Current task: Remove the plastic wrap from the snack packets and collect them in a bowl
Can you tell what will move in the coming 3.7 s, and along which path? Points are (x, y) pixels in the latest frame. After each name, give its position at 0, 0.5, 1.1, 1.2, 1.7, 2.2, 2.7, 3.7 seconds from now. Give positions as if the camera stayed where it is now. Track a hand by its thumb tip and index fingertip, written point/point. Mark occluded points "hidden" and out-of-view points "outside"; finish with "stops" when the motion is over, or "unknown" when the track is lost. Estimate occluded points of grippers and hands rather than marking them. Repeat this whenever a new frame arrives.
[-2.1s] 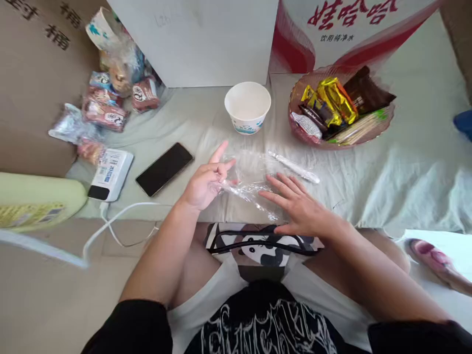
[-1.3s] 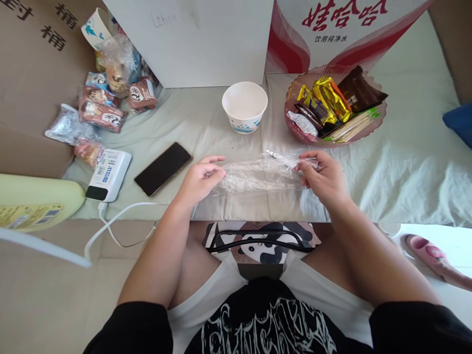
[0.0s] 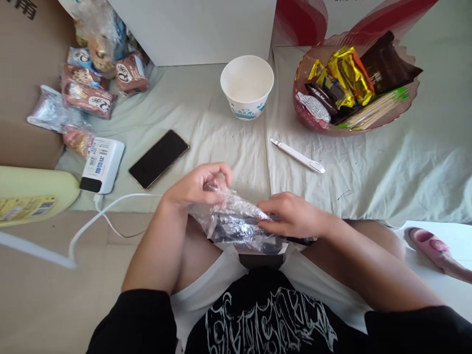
clear plastic wrap: (237, 218) (272, 172) (279, 191) (280, 192) (262, 178) (263, 160) (265, 172) (272, 154)
left hand: (229, 205)/(225, 189) (254, 203)/(272, 155) (255, 168)/(254, 154) (254, 167)/(254, 156) (235, 143)/(233, 148) (253, 162)/(247, 136) (251, 163)/(251, 160) (265, 168)/(261, 149)
right hand: (256, 225)/(268, 227) (268, 155)/(277, 158) (277, 156)/(281, 154) (278, 155)/(279, 153) (289, 143)/(284, 159) (270, 165)/(272, 161) (277, 164)/(278, 164) (274, 165)/(278, 168)

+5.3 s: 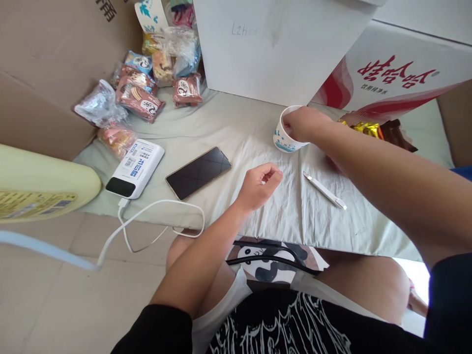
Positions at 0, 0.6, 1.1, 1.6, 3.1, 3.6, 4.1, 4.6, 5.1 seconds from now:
clear plastic wrap: (187, 89) (187, 89) (187, 89) (199, 108) (284, 172) (294, 174) (288, 168) (301, 181) (292, 177)
brown snack packet: (187, 89) (187, 89) (187, 89) (199, 108) (284, 170) (291, 173) (287, 167) (299, 181) (291, 178)
white utility knife: (325, 192) (325, 192) (325, 192) (325, 192) (338, 182) (335, 183) (337, 186) (345, 179) (371, 179)
left hand: (284, 174)/(276, 184) (286, 170)/(274, 185) (276, 168)/(269, 181) (275, 177)/(269, 189) (290, 169)/(279, 145) (299, 182)/(295, 158) (288, 168)/(281, 149) (295, 190)/(296, 167) (292, 183)/(286, 171)
right hand: (286, 133)/(289, 132) (277, 136)/(285, 140) (209, 114)/(215, 106) (203, 124)/(191, 108) (330, 188)/(325, 182) (327, 192)/(314, 191) (321, 194)/(306, 188) (331, 184)/(325, 179) (323, 187)/(318, 180)

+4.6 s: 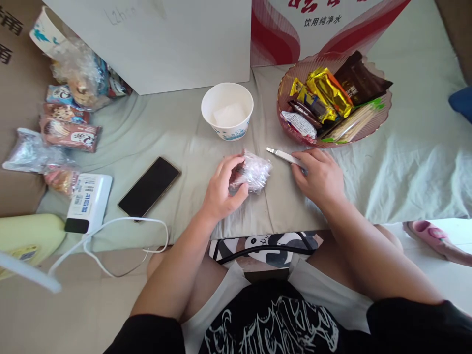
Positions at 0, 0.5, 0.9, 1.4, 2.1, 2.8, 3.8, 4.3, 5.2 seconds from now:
clear plastic wrap: (251, 172) (243, 170) (252, 183) (253, 176) (248, 173) (248, 193) (254, 177) (267, 183) (237, 177)
brown snack packet: (249, 172) (242, 171) (253, 184) (253, 174) (249, 171) (253, 176) (272, 165) (279, 158) (292, 82)
brown snack packet: hidden hidden hidden (252, 186) (249, 184) (245, 198) (268, 171) (278, 164) (338, 29)
left hand: (246, 184)/(241, 158) (242, 176)/(234, 165) (237, 172)/(236, 173) (204, 171)/(202, 165) (216, 179)/(222, 180) (236, 206)/(239, 181) (223, 153)/(238, 167) (231, 159)/(239, 164) (206, 159)/(200, 173)
right hand: (295, 163)/(290, 157) (282, 170)/(276, 163) (272, 189)/(258, 167) (298, 175)/(296, 179) (290, 172)/(284, 174) (282, 189)/(281, 177) (266, 185)/(267, 153) (269, 178)/(268, 152) (315, 68)/(332, 40)

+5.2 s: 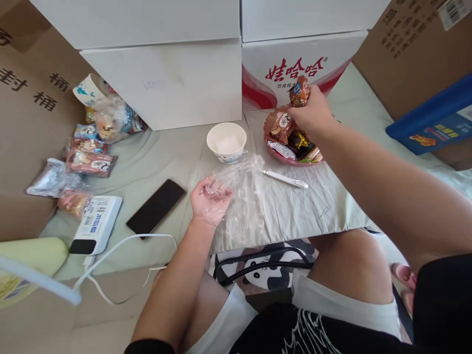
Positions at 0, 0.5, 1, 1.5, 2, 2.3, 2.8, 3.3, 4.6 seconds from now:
clear plastic wrap: (237, 192) (230, 178) (237, 179) (242, 175) (245, 179) (253, 183) (260, 212) (247, 198) (257, 185)
brown snack packet: (299, 92) (275, 96) (330, 92) (300, 108) (302, 115) stops
left hand: (212, 179)/(207, 190) (221, 179)/(218, 185) (225, 181)/(217, 193) (233, 181)/(230, 190) (232, 187)/(229, 197) (209, 183)/(210, 194) (243, 188)/(251, 193) (211, 171)/(204, 172) (200, 176)/(190, 164)
right hand: (288, 113)/(297, 98) (277, 119)/(274, 99) (318, 102)/(319, 95) (301, 119)/(309, 110) (247, 192)/(247, 175) (279, 165)/(276, 176) (289, 183)/(280, 194) (285, 166)/(285, 175) (306, 173)/(315, 148)

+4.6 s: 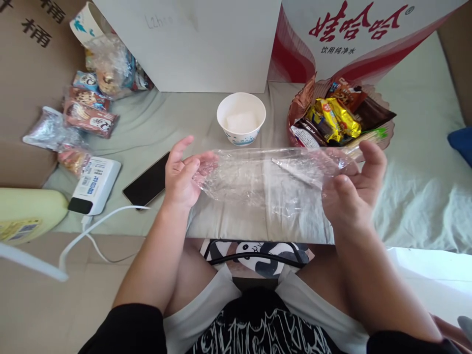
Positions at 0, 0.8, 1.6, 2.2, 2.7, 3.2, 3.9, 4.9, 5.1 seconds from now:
clear plastic wrap: (267, 179) (259, 179) (265, 184) (264, 213) (253, 200) (267, 182) (262, 208) (261, 184) (262, 184)
left hand: (200, 155)/(191, 138) (202, 147)/(193, 136) (213, 161)/(201, 142) (244, 189)/(243, 172) (224, 161)/(225, 151) (259, 183)/(257, 182) (244, 178)/(239, 179) (253, 185)/(247, 175) (256, 188)/(247, 181)
right hand: (334, 177)/(355, 145) (326, 166)/(329, 156) (338, 178)/(353, 157) (270, 207)/(261, 178) (265, 213)/(274, 212) (272, 182)/(279, 184) (278, 181)/(280, 180) (271, 184)/(273, 175) (269, 183)/(271, 183)

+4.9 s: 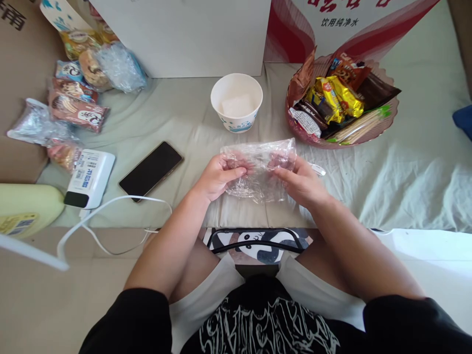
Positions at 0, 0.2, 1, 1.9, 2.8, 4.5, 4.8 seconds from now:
clear plastic wrap: (259, 170) (260, 170) (261, 173) (274, 152) (269, 166) hidden (202, 110)
left hand: (250, 170)/(244, 162) (253, 174)/(244, 168) (245, 168)/(241, 172) (246, 164)/(243, 155) (256, 168)/(252, 159) (207, 157)/(205, 157) (204, 154)/(201, 154)
right hand: (269, 168)/(271, 161) (267, 168)/(269, 169) (274, 165)/(283, 173) (277, 166)/(282, 167) (267, 169)/(273, 169) unknown

